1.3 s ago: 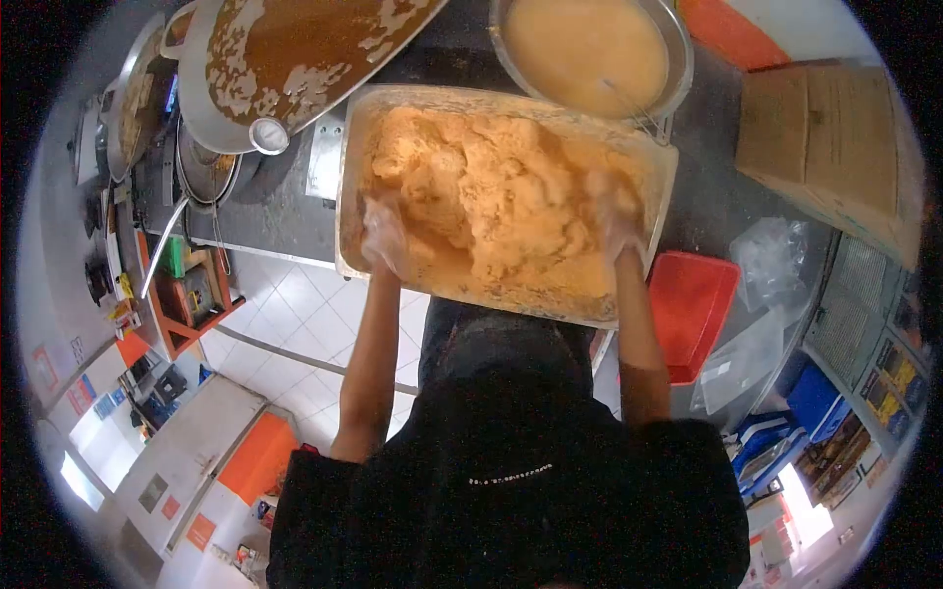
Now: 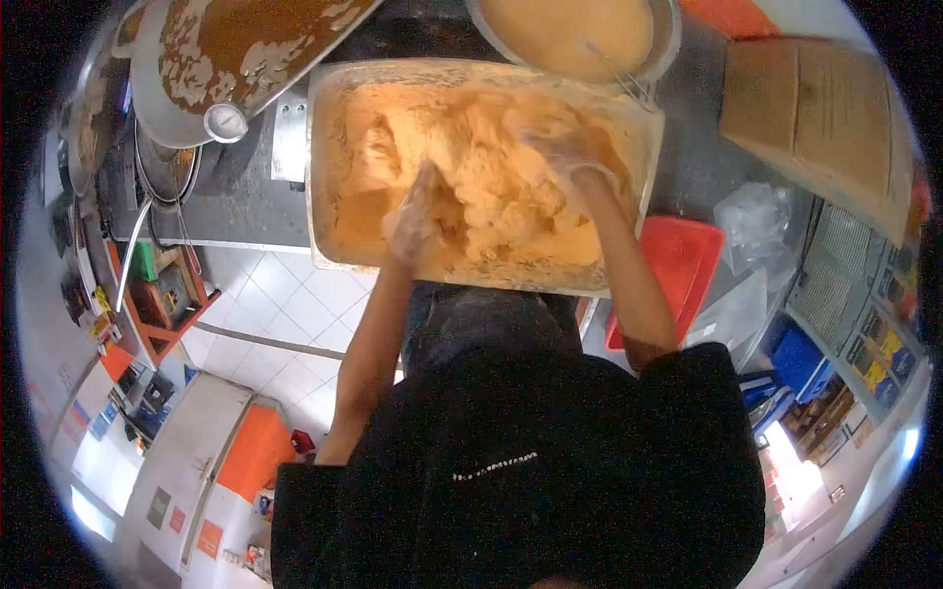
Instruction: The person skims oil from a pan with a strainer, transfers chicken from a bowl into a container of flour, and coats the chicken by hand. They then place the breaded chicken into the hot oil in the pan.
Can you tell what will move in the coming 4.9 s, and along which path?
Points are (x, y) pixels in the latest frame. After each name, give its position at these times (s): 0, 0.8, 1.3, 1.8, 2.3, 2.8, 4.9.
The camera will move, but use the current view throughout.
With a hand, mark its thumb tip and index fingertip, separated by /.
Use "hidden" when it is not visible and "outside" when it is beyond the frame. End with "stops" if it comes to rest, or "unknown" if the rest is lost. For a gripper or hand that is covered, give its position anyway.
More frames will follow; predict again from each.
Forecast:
heap of flour-coated chicken pieces: (494, 177) (508, 184) (488, 164) (469, 185) (515, 191) (515, 184) (506, 184)
left hand: (425, 170)/(436, 166) (445, 196)/(448, 174) (410, 114)/(409, 103) (417, 200)/(394, 181) (474, 167)/(480, 150) (486, 160)/(492, 143) (461, 181)/(471, 163)
right hand: (519, 163)/(526, 146) (518, 229)/(522, 187) (506, 114)/(515, 104) (443, 137)/(463, 132) (531, 173)/(531, 170) (551, 215)/(554, 184) (552, 225)/(558, 213)

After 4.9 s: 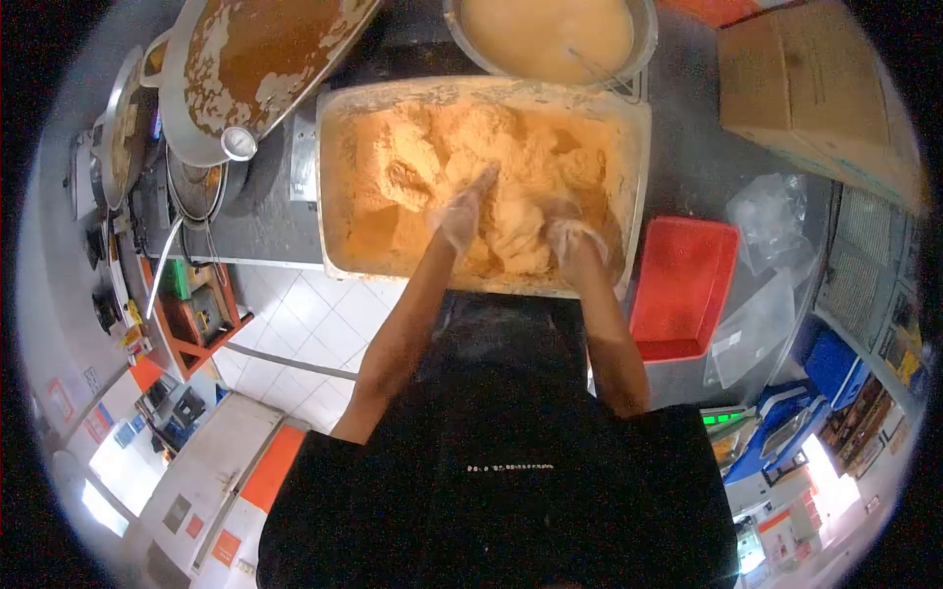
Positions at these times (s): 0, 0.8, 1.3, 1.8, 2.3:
heap of flour-coated chicken pieces: (504, 194) (468, 186) (418, 195) (488, 196) (495, 194)
left hand: (461, 194)/(471, 178) (398, 157)/(387, 136) (396, 202)/(382, 183) (444, 184)/(429, 166) (457, 208)/(450, 189)
right hand: (550, 231)/(558, 220) (506, 122)/(520, 126) (406, 193)/(418, 153) (535, 159)/(540, 155) (543, 208)/(547, 187)

